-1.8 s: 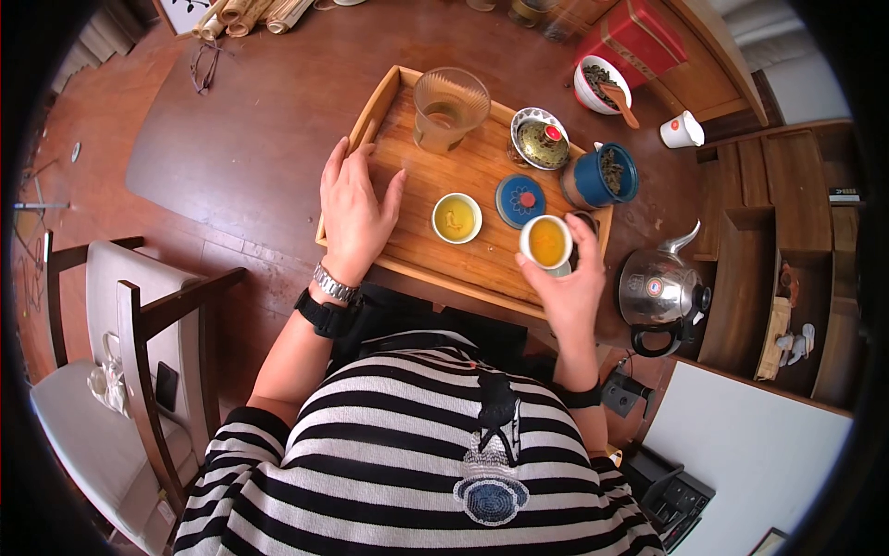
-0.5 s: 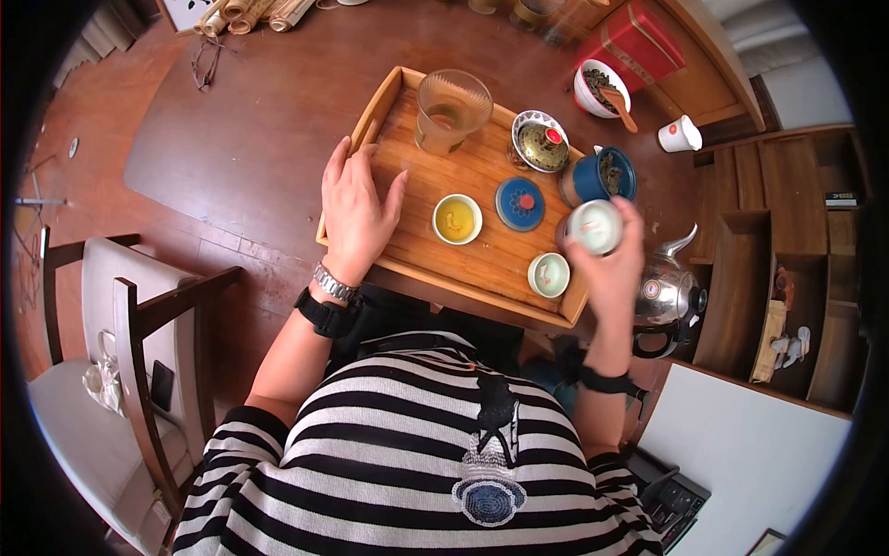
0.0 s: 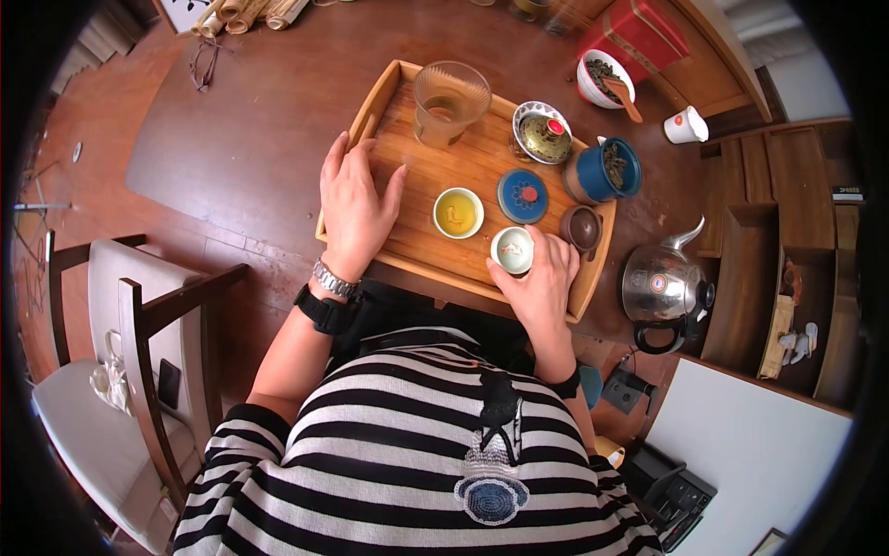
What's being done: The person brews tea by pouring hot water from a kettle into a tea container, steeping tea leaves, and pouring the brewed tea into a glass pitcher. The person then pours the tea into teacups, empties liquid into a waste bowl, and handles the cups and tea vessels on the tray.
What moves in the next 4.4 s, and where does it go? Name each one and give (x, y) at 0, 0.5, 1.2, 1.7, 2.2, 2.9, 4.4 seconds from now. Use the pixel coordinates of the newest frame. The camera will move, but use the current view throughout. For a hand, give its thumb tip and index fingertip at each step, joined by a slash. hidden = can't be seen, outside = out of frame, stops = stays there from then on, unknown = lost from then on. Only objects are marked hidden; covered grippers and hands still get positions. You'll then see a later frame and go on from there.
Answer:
pale green teacup: (458, 213) (458, 213) (467, 214) (514, 219) (633, 186) (642, 174) (486, 227)
right hand: (493, 265)/(529, 228) (440, 244)/(486, 189) (449, 234)/(489, 183) (492, 237)/(542, 190) (612, 192)/(651, 174) (640, 194)/(655, 146) (466, 248)/(507, 206)

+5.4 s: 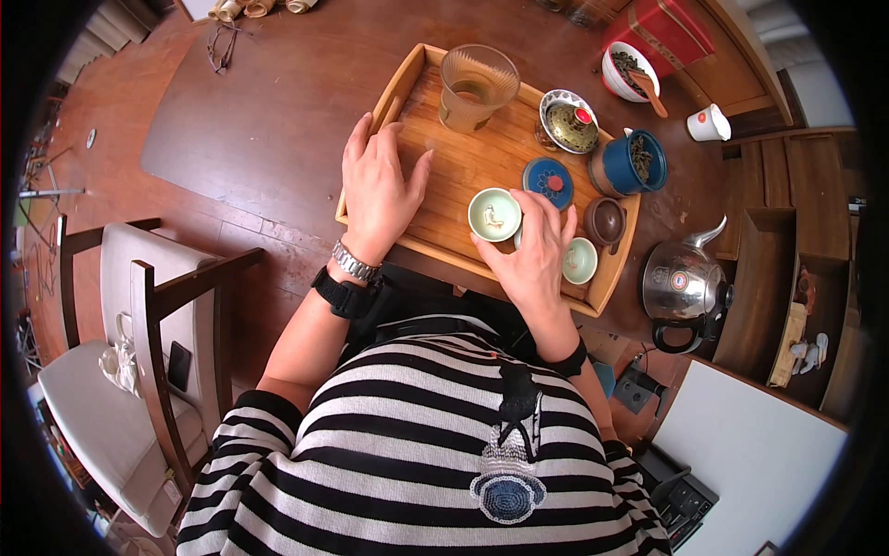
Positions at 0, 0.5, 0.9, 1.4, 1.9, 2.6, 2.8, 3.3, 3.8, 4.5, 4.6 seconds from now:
white-rimmed pale teacup: (520, 239) (520, 239) (520, 239) (520, 239) (542, 239) stops
right hand: (480, 237)/(514, 192) (478, 236)/(513, 194) (473, 238)/(511, 196) (504, 243)/(547, 206) (527, 259)/(574, 223) (520, 259)/(563, 220) (524, 260)/(566, 220) (557, 266)/(598, 232) (557, 268)/(597, 235) (559, 261)/(594, 229) (557, 248)/(586, 218)

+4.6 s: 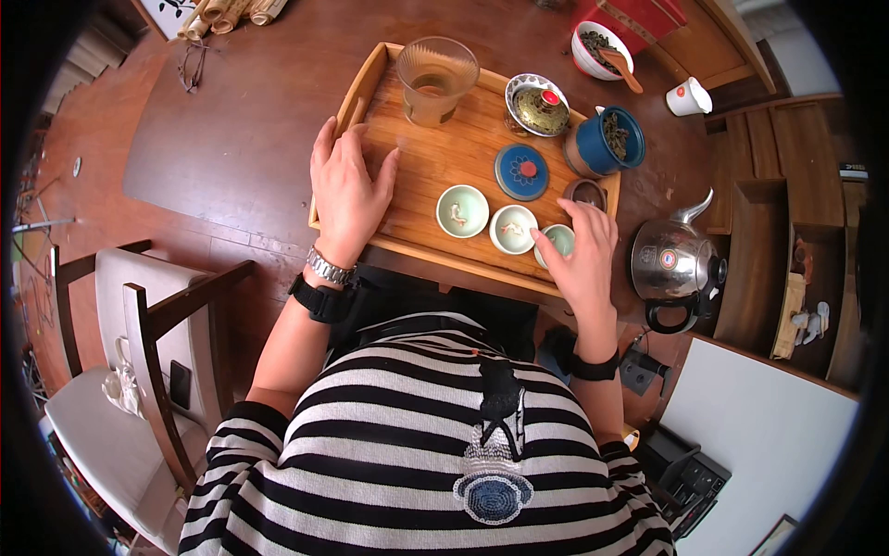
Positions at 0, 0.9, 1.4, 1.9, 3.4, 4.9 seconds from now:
blue teapot lid with red knob: (522, 172) (518, 170) (517, 172) (518, 166) (618, 134) (626, 135)
small brown clay cup with handle: (585, 196) (585, 196) (585, 196) (585, 196) (585, 196) (602, 207)
left hand: (390, 153)/(363, 126) (390, 151)/(363, 126) (390, 154)/(363, 127) (390, 152)/(363, 127) (391, 153)/(365, 125) (590, 222)/(581, 176)
right hand: (535, 235)/(563, 202) (519, 191)/(525, 164) (522, 172)/(525, 165) (530, 164)/(531, 155) (621, 131)/(631, 120) (604, 242)/(614, 227)

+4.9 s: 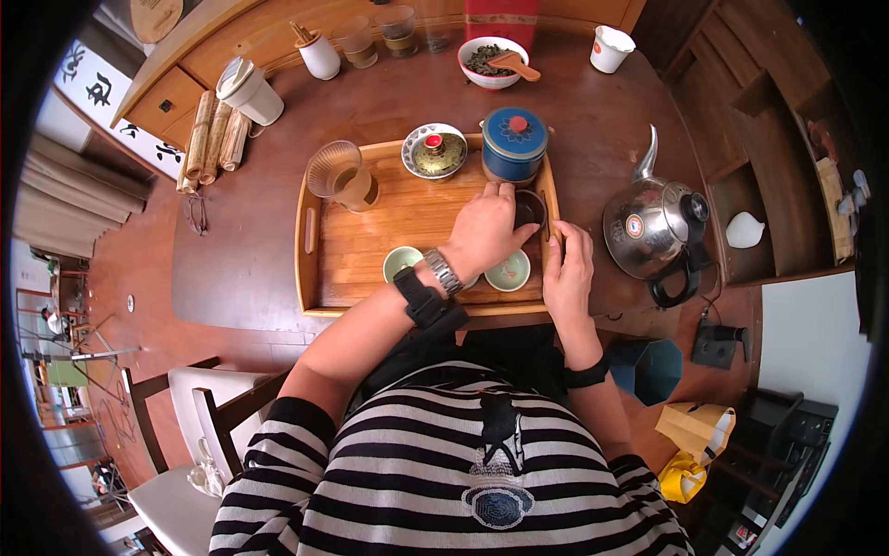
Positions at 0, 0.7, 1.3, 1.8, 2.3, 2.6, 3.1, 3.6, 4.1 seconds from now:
blue teapot lid with red knob: (515, 131) (515, 131) (515, 131) (515, 131) (515, 131) (512, 135) (517, 136) (509, 119) (452, 122)
blue and brown ceramic teapot: (513, 149) (513, 149) (513, 149) (513, 149) (513, 149) (509, 150) (513, 151) (511, 143) (488, 151)
patterned gaiwan lid with red knob: (436, 152) (436, 152) (436, 152) (436, 152) (436, 152) (441, 150) (451, 148) (493, 217) (510, 229)
small brown clay cup with handle: (528, 210) (530, 221) (530, 227) (533, 223) (522, 231) stops
left hand: (531, 228)/(505, 190) (538, 240)/(506, 203) (535, 257)/(505, 216) (539, 242)/(507, 191) (501, 174)/(471, 148) (461, 143)/(443, 125) (445, 138)/(437, 132) (495, 197)/(472, 166) (513, 200)/(493, 166)
right hand: (555, 241)/(557, 222) (554, 240)/(556, 222) (552, 239)/(554, 223) (553, 238)/(556, 222) (546, 207)/(563, 171) (500, 173)/(516, 111) (495, 167)/(507, 116) (488, 147)/(496, 97) (444, 152)/(438, 109)

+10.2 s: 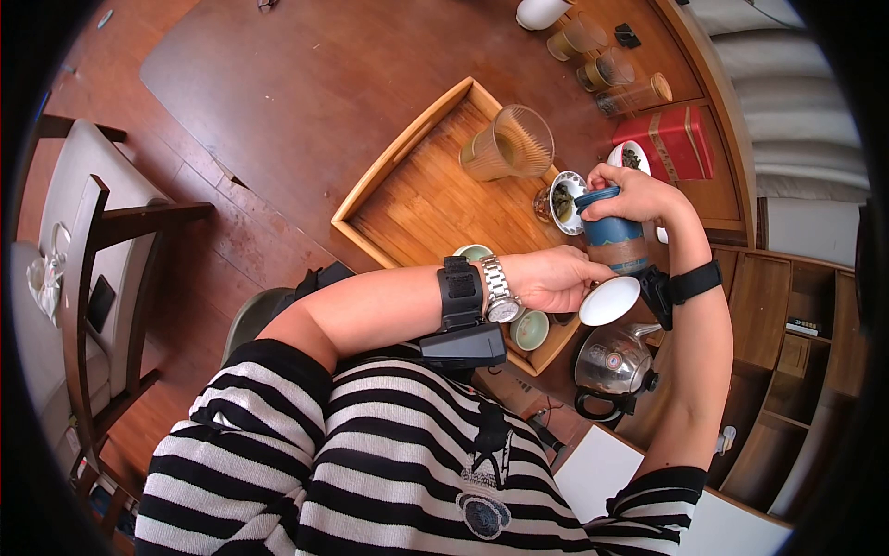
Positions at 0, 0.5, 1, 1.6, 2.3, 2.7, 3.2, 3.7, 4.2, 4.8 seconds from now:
blue teapot lid with red knob: (597, 195) (598, 194) (598, 194) (596, 189) (600, 185) (598, 185) (605, 193) (616, 200) (653, 233) (630, 248)
blue and brown ceramic teapot: (615, 236) (617, 237) (617, 240) (619, 236) (621, 227) (618, 225) (619, 233) (614, 230) (631, 246) (614, 254)
patterned gaiwan lid with red knob: (610, 300) (611, 303) (610, 309) (610, 308) (616, 292) (615, 287) (612, 295) (606, 296) (587, 291) (580, 227)
left hand: (618, 270)/(627, 279) (618, 273)/(628, 280) (618, 278)/(630, 284) (620, 278)/(632, 284) (622, 261)/(634, 270) (619, 255)/(631, 264) (621, 266)/(632, 269) (614, 270)/(623, 268) (602, 268)/(587, 231) (590, 219)/(598, 170)
right hand: (588, 218)/(594, 190) (587, 218)/(594, 189) (586, 222)/(593, 190) (589, 218)/(595, 186) (594, 210)/(599, 183) (591, 209)/(596, 184) (597, 214)/(600, 187) (601, 223)/(611, 188) (630, 243)/(655, 217) (606, 252)/(638, 237)

